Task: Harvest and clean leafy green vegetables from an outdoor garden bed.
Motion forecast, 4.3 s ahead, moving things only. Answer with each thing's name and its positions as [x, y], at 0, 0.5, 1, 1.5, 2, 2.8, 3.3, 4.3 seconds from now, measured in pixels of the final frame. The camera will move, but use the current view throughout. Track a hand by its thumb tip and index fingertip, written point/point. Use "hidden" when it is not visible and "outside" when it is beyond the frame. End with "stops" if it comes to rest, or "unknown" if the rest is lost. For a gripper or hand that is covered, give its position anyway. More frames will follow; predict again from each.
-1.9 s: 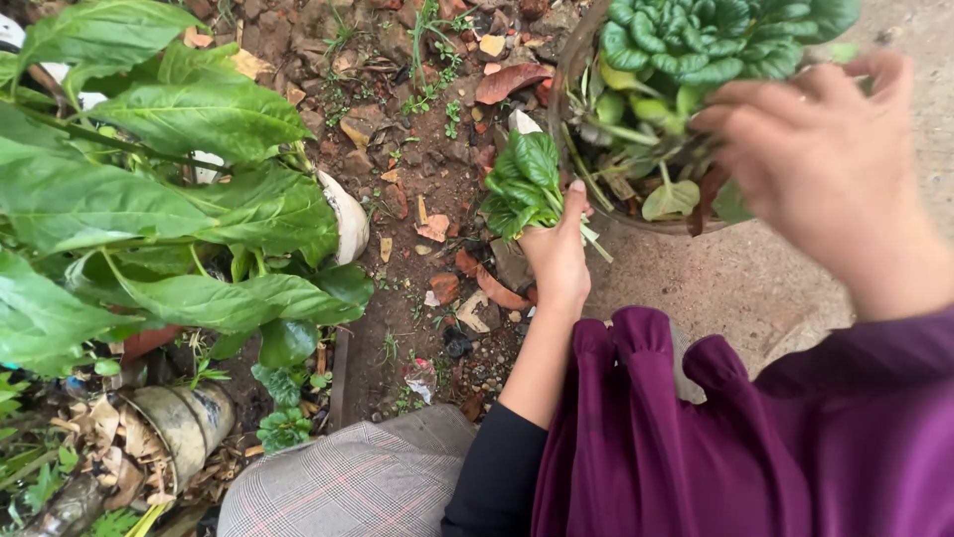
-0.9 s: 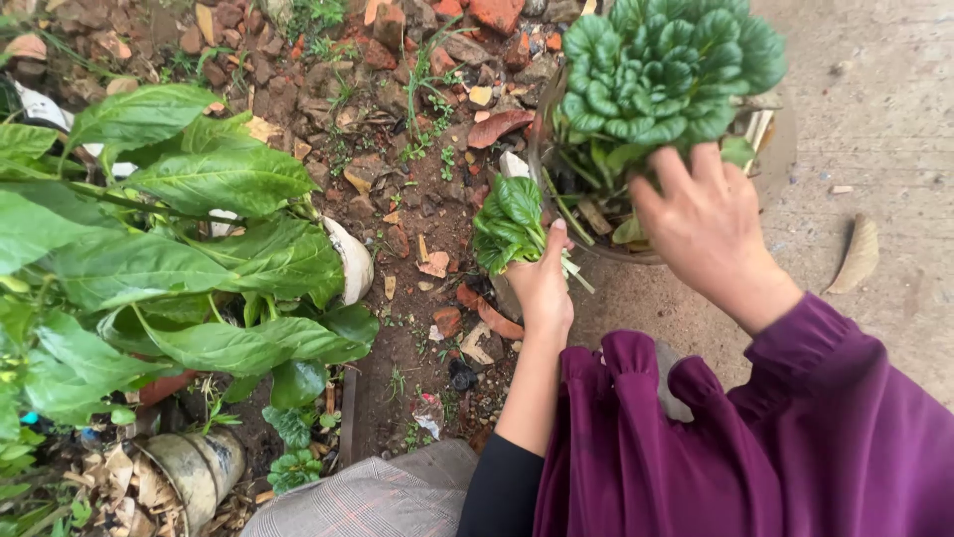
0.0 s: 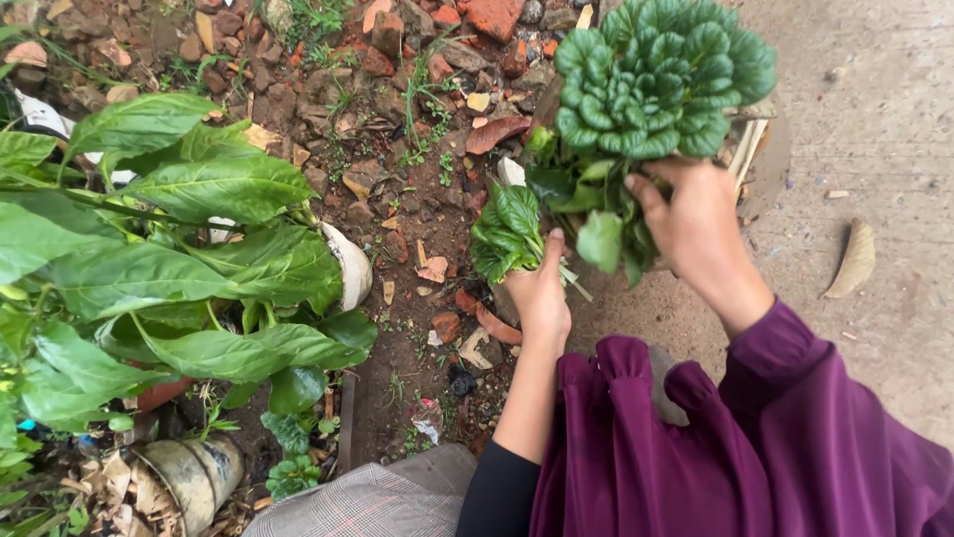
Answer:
pale green water hyacinth clump: [596, 197] [609, 219] [562, 159] [548, 131] [548, 131] [549, 139] [566, 131] [547, 140]
left hand: [557, 234]/[536, 221] [559, 247]/[545, 233] stops
right hand: [632, 176]/[639, 166] [675, 253]/[682, 231] [651, 222]/[630, 203] [630, 206]/[619, 184] [638, 219]/[641, 195] [552, 209]/[542, 174] [564, 185]/[573, 153] [581, 217]/[589, 178]

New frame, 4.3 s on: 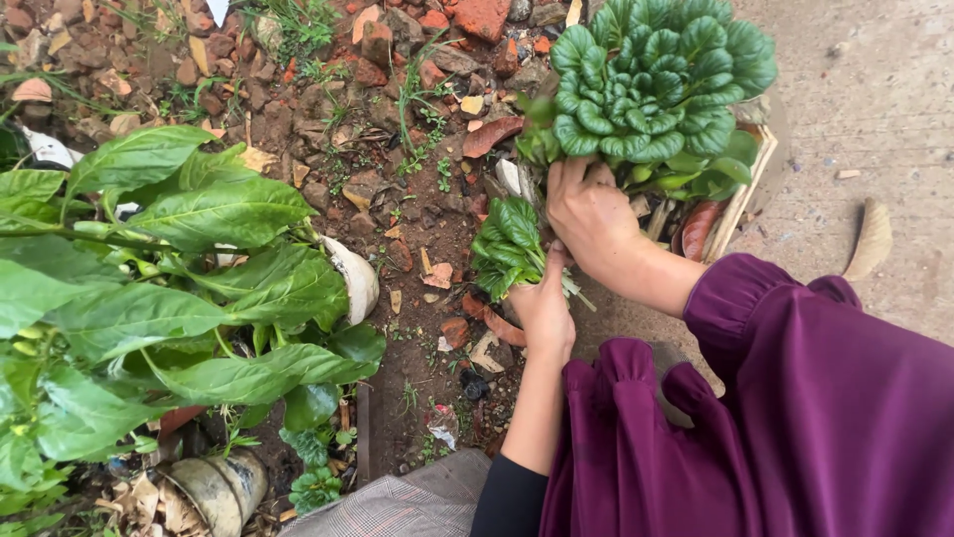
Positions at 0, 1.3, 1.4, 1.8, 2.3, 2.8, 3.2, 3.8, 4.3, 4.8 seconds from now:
bunch of harvested green leaves: [513, 249] [504, 245] [502, 245] [464, 185] [742, 40] [605, 108] [591, 132] [530, 152] [514, 251] [529, 240]
pot with large tatsoi rosette: [650, 137] [650, 137] [650, 137] [650, 137] [650, 137] [650, 137] [650, 137] [650, 137] [631, 151] [627, 154]
pale green water hyacinth clump: [540, 137] [710, 158] [931, 48] [854, 53] [848, 69] [808, 1] [675, 67] [697, 74] hidden hidden
left hand: [558, 246]/[543, 233] [553, 246]/[539, 242] [550, 247]/[533, 243] [538, 174]/[508, 159] [744, 109]/[714, 6] [652, 154]/[616, 121] [640, 169]/[600, 129] [605, 190]/[580, 185] [541, 243]/[539, 252] [580, 245]/[568, 239]
right hand: [579, 214]/[584, 174] [796, 217]/[796, 212] [884, 152]/[901, 158] [875, 114]/[891, 110] [873, 133]/[898, 108] [853, 55]/[849, 56] [687, 125]/[672, 91] [734, 71]/[704, 53] [752, 76]/[722, 19] [735, 230]/[719, 106]

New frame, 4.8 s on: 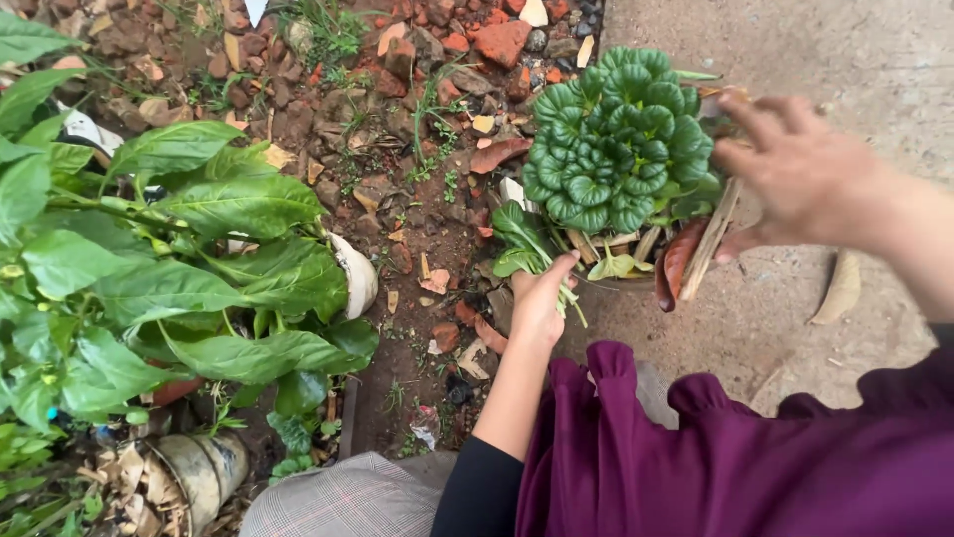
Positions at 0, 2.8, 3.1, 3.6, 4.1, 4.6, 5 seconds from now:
bunch of harvested green leaves: [528, 246] outside outside [166, 470] [203, 442] [194, 446] [202, 439]
pot with large tatsoi rosette: [626, 176] outside [30, 472] [150, 381] [178, 358] [167, 363] [160, 366]
left hand: [574, 255]/[564, 249] outside outside [182, 446]/[180, 448] [212, 421]/[216, 418] [195, 423]/[198, 418] [210, 412]/[213, 409]
right hand: [716, 253]/[711, 140] outside [20, 448]/[50, 437] [164, 344]/[157, 339] [223, 326]/[198, 308] [203, 337]/[189, 318] [192, 356]/[178, 328]

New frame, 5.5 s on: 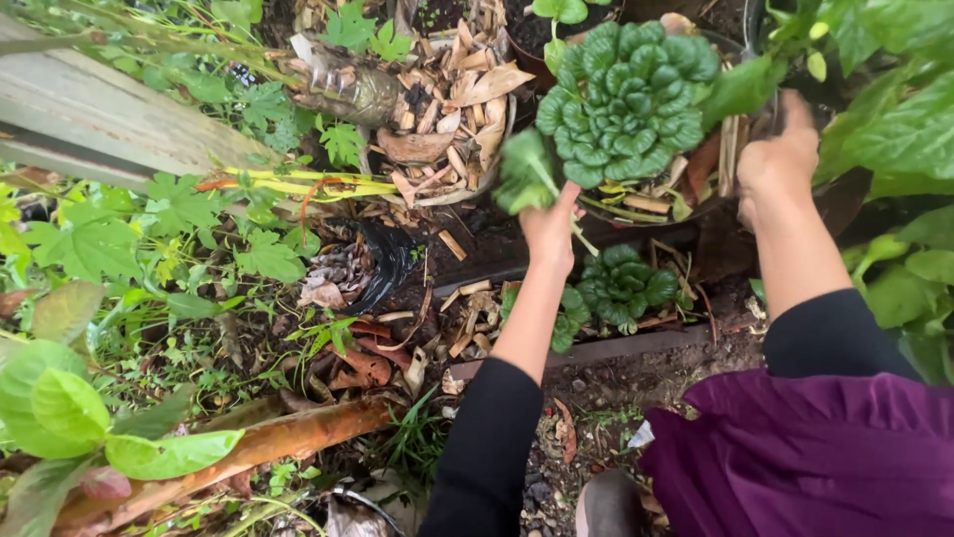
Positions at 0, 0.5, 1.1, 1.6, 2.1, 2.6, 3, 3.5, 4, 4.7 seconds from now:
bunch of harvested green leaves: [531, 176] [562, 200] [537, 195] [560, 189] [583, 195] stops
pot with large tatsoi rosette: [648, 122] [672, 125] [647, 131] [640, 101] [669, 105] [684, 104] [682, 101] stops
single tatsoi leaf: hidden hidden hidden hidden hidden [591, 147] [591, 147] [619, 157] [631, 165] [595, 130]
left hand: [575, 184]/[562, 184] [606, 195]/[594, 203] [581, 205]/[575, 203] [609, 190]/[604, 184] [633, 200]/[625, 192] [636, 196]/[631, 188] [636, 196]/[633, 187] [634, 196]/[632, 187] [630, 191]/[626, 186] [632, 188]/[627, 187]
right hand: [754, 147]/[780, 87] [681, 202]/[736, 184] [743, 155]/[756, 108] [708, 191]/[717, 180] [649, 181]/[653, 172] [656, 157]/[640, 129] [649, 153]/[646, 138] [656, 153]/[648, 147] [655, 170]/[649, 145] [641, 154]/[635, 130]

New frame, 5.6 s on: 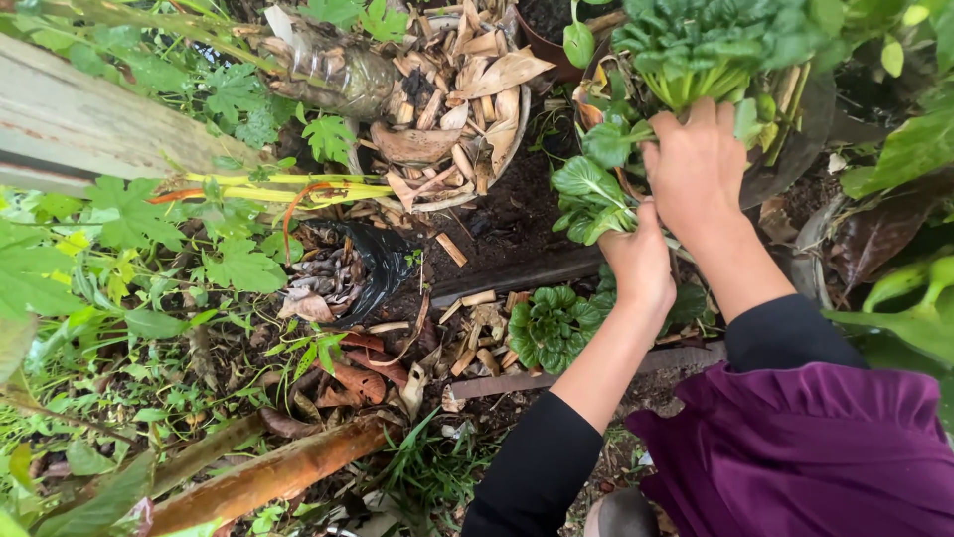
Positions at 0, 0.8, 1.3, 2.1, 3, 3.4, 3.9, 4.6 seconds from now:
bunch of harvested green leaves: [596, 201] [597, 203] [591, 202] [588, 199] [587, 195] [583, 195] [586, 198] [570, 194]
pot with large tatsoi rosette: [708, 90] [708, 90] [708, 90] [700, 95] [691, 101] [686, 101] [687, 107] [678, 118]
single tatsoi leaf: [610, 143] [625, 154] [626, 156] [639, 152] [796, 96] [757, 89] [765, 98] [814, 154]
left hand: [651, 201]/[635, 186] [654, 205]/[638, 185] [650, 202]/[639, 188] [645, 197]/[636, 192] [644, 198]/[638, 193] [640, 197]/[636, 194] [644, 199]/[635, 194] [620, 198]/[613, 190]
right hand: [648, 152]/[657, 128] [659, 156]/[655, 150] [666, 162]/[666, 159] [665, 182]/[665, 170] [762, 133]/[786, 95] [759, 136]/[760, 115] [712, 142]/[726, 108] [756, 177]/[755, 179]

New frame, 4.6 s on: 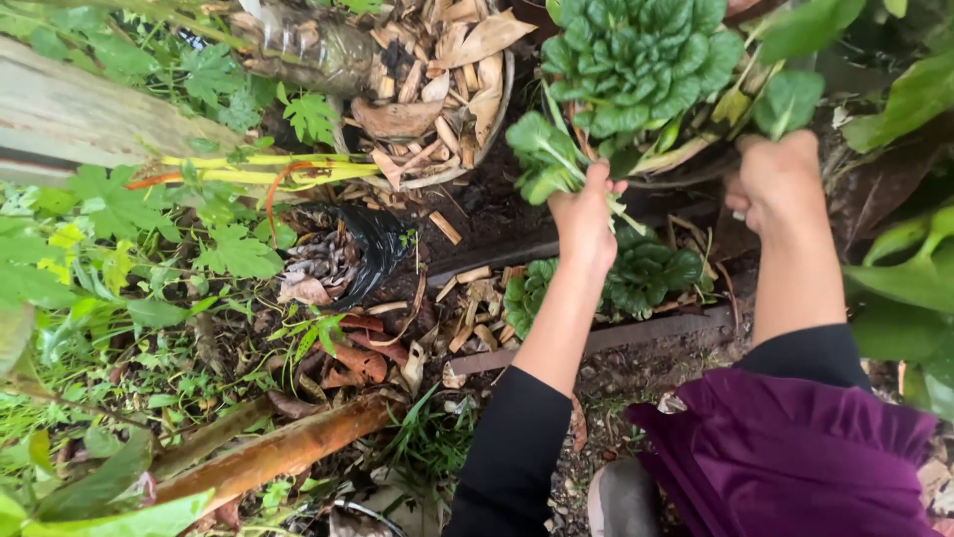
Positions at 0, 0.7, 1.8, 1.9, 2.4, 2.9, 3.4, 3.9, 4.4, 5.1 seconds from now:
bunch of harvested green leaves: [552, 161] [577, 174] [556, 305] [553, 313] [476, 320] [457, 323] [429, 339] [421, 347] [468, 327] [482, 316]
pot with large tatsoi rosette: [656, 75] [698, 83] [687, 133] stops
single tatsoi leaf: [787, 101] [806, 145] [602, 297] [584, 309] [482, 325] [464, 327] [436, 343] [432, 347] [479, 325] [493, 317]
left hand: [602, 163]/[595, 155] [634, 177]/[622, 167] [612, 342]/[605, 297] [608, 344]/[605, 308] [514, 319]/[512, 314] [493, 326]/[488, 324] [461, 340]/[464, 337] [461, 346]/[446, 329] [507, 329]/[495, 307] [519, 326]/[506, 297]
right hand: [742, 134]/[741, 136] [767, 175]/[762, 162] [627, 350]/[641, 302] [617, 355]/[642, 314] [712, 307]/[715, 296] [684, 285]/[675, 266] [637, 331]/[626, 317] [596, 323]/[592, 314] [552, 249]/[543, 245] [568, 270]/[513, 266]

